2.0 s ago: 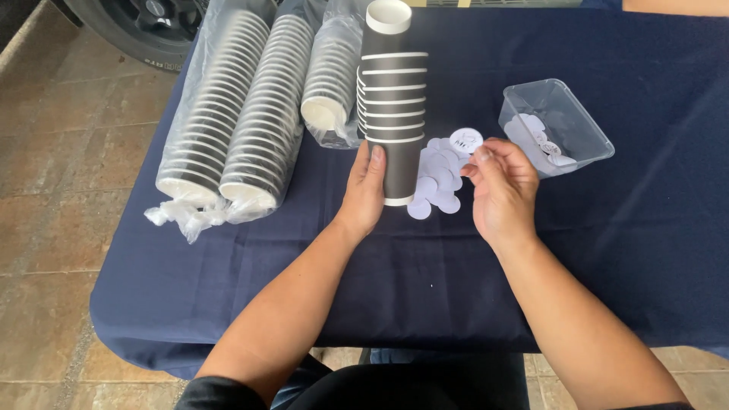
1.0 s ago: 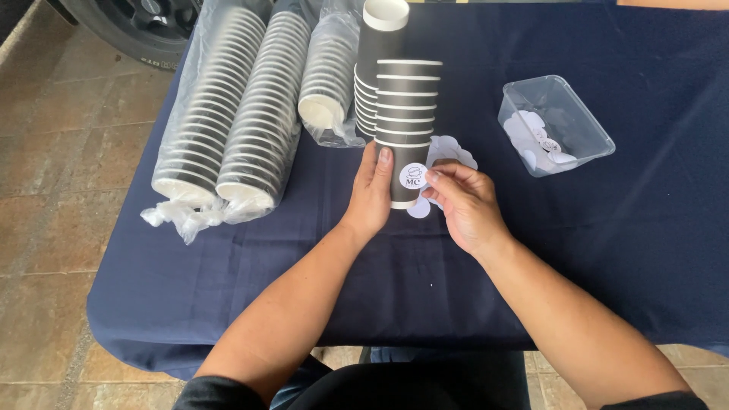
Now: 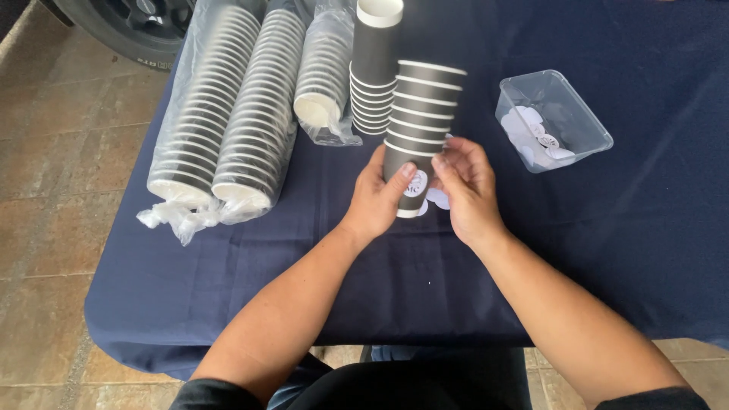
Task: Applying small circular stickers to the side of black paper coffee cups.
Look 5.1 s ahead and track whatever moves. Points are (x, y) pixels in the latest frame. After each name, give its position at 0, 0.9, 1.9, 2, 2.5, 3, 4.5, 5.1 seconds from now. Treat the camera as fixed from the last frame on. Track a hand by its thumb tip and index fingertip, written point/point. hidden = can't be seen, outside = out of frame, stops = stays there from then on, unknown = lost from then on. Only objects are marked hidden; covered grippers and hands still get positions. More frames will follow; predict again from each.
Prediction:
short stack of black paper cups: (419, 137) (513, 117) (439, 155) (420, 176) (418, 173) (421, 171) (321, 115) (322, 116)
black paper cup: (408, 182) (415, 200) (365, 35) (364, 33) (419, 85) (417, 104) hidden hidden
black paper cup: hidden (478, 149) (429, 198) (421, 218) (422, 214) (423, 214) (329, 160) (329, 163)
round white MC sticker: (415, 183) (419, 206) (366, 38) (364, 33) (427, 103) (418, 121) hidden hidden
left hand: (418, 163)/(410, 146) (438, 215)/(407, 173) (360, 36)/(335, 12) (358, 32)/(335, 6) (393, 115)/(353, 58) (395, 101)/(377, 88) (315, 149)/(278, 115) (323, 179)/(325, 162)
right hand: (434, 155)/(444, 140) (515, 126)/(498, 113) (436, 176)/(439, 133) (420, 200)/(416, 158) (414, 197)/(415, 152) (417, 199)/(421, 144) (555, 144)/(555, 136) (557, 120)/(543, 118)

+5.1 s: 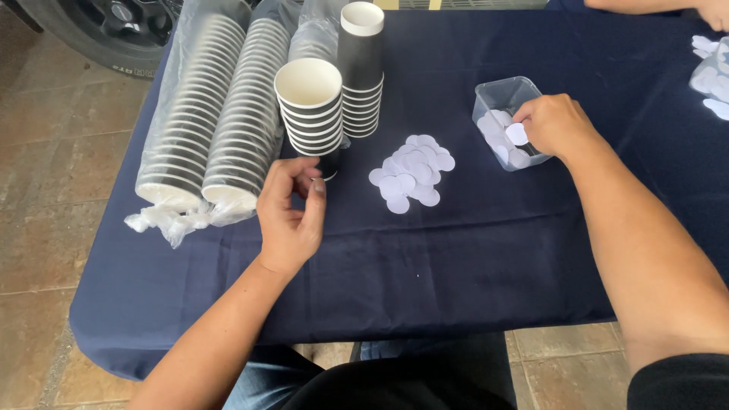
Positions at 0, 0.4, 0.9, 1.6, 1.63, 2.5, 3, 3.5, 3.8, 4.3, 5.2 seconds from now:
round white MC sticker: hidden hidden (511, 142) (506, 139) (506, 140) (416, 147) (405, 163) stops
left hand: (317, 180)/(319, 163) (335, 194)/(340, 184) (338, 200)/(346, 190) (375, 201)/(380, 193) (377, 201)/(382, 192) (403, 154)/(412, 155) (394, 165)/(399, 171) (404, 168)/(404, 167) stops
right hand: (531, 123)/(518, 121) (520, 147)/(507, 137) (520, 148)/(514, 131) (515, 134)/(511, 136) (515, 133)/(511, 135) (426, 158)/(421, 158) (416, 166)/(412, 160) (411, 171)/(411, 166) stops

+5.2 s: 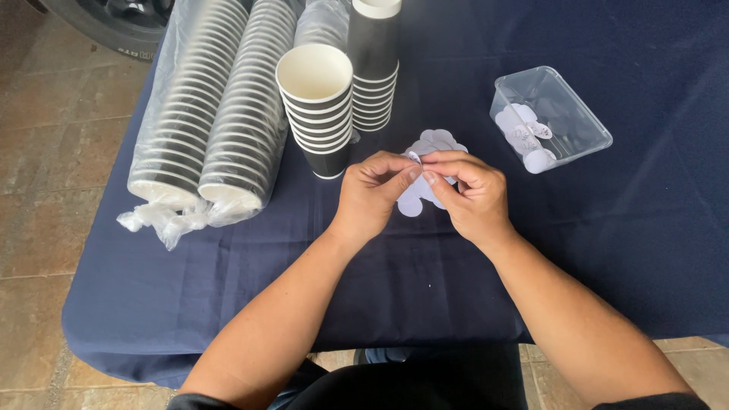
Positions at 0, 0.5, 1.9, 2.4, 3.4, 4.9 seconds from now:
round white MC sticker: (415, 158) (415, 158) (414, 158) (413, 159) (415, 161) (437, 202)
left hand: (420, 170)/(420, 164) (419, 171)/(420, 166) (422, 171)/(422, 165) (422, 171)/(422, 165) (420, 173)/(423, 166) (434, 190)/(412, 160)
right hand: (427, 172)/(424, 169) (425, 172)/(423, 169) (426, 171)/(423, 168) (424, 172)/(422, 168) (422, 173)/(422, 170) (439, 200)/(433, 197)

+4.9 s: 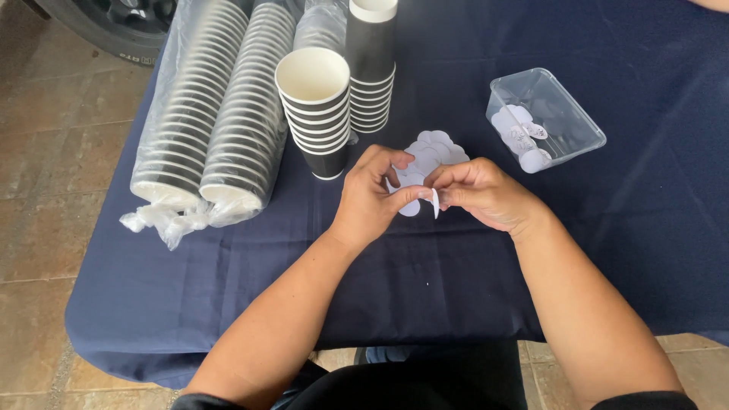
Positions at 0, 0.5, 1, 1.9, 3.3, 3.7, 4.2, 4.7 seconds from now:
short stack of black paper cups: (318, 115) (316, 110) (407, 140) (384, 126) (390, 133) (396, 138) (438, 153) (523, 118)
black paper cup: (326, 164) (314, 159) (394, 192) (389, 171) (391, 180) (394, 187) (412, 197) (400, 192)
round white MC sticker: (434, 202) (441, 126) (456, 98) (424, 167) (405, 179) (402, 187) (424, 207) (410, 204)
left hand: (431, 190)/(409, 160) (354, 141)/(264, 120) (406, 167)/(395, 132) (372, 138)/(394, 148) (381, 147)/(400, 144) (424, 176)/(405, 160) (442, 218)/(414, 169) (429, 212)/(413, 170)
right hand: (436, 200)/(431, 197) (458, 149)/(452, 134) (417, 187)/(451, 113) (441, 166)/(435, 165) (406, 184)/(415, 178) (414, 172)/(429, 159) (425, 169)/(438, 136) (539, 123)/(500, 103)

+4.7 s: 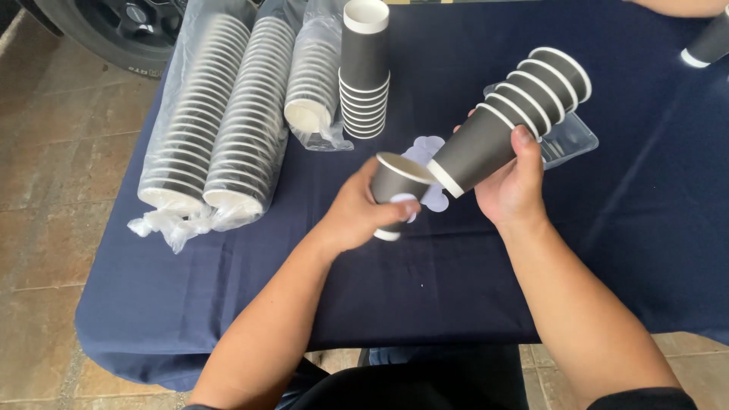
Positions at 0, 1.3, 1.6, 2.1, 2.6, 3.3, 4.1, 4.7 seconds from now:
short stack of black paper cups: (510, 121) (401, 215) (402, 191) (315, 124) stops
black paper cup: (395, 195) (386, 137) (398, 131) hidden hidden hidden hidden hidden
round white MC sticker: (404, 206) (409, 143) (416, 148) hidden hidden hidden hidden hidden
round white MC sticker: hidden hidden hidden hidden (522, 145) (423, 150) (404, 159) (404, 159)
left hand: (422, 213)/(408, 173) (380, 135)/(343, 88) (377, 159)/(349, 101) (354, 145)/(289, 90) (345, 140)/(268, 93) (416, 156)/(417, 157) (409, 167)/(410, 162) (409, 170)/(409, 163)
right hand: (524, 126)/(488, 107) (399, 235)/(389, 182) (395, 224)/(395, 171) (502, 111)/(494, 98) (514, 137)/(516, 128) (428, 150)/(424, 149) (411, 170)/(411, 166) (413, 172)/(411, 166)

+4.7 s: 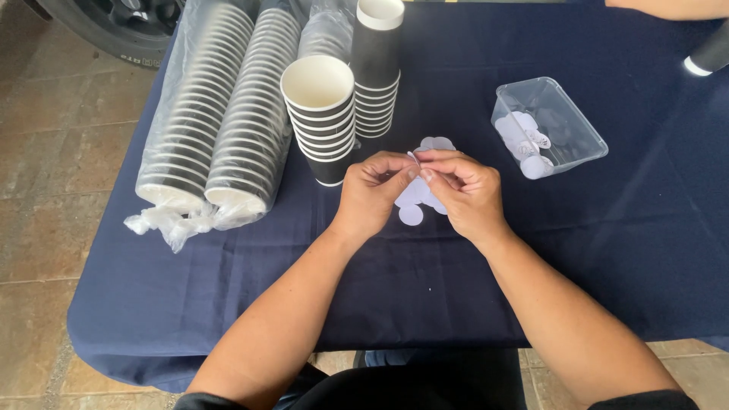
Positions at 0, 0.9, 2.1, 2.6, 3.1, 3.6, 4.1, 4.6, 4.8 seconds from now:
round white MC sticker: (413, 158) (413, 159) (413, 158) (411, 163) (415, 164) (418, 167) (408, 165) (437, 137) (442, 129)
left hand: (419, 170)/(419, 163) (417, 170)/(418, 164) (419, 170)/(421, 164) (411, 172)/(416, 168) (419, 170)/(419, 172) (413, 172)/(414, 175) (409, 174)/(409, 175) (345, 159)/(271, 142) (364, 156)/(285, 113)
right hand: (422, 173)/(421, 166) (423, 174)/(422, 167) (422, 174)/(421, 169) (416, 175)/(417, 170) (425, 170)/(423, 167) (450, 149)/(443, 151) (414, 180)/(416, 177) (451, 152)/(450, 149) (453, 153)/(453, 141)

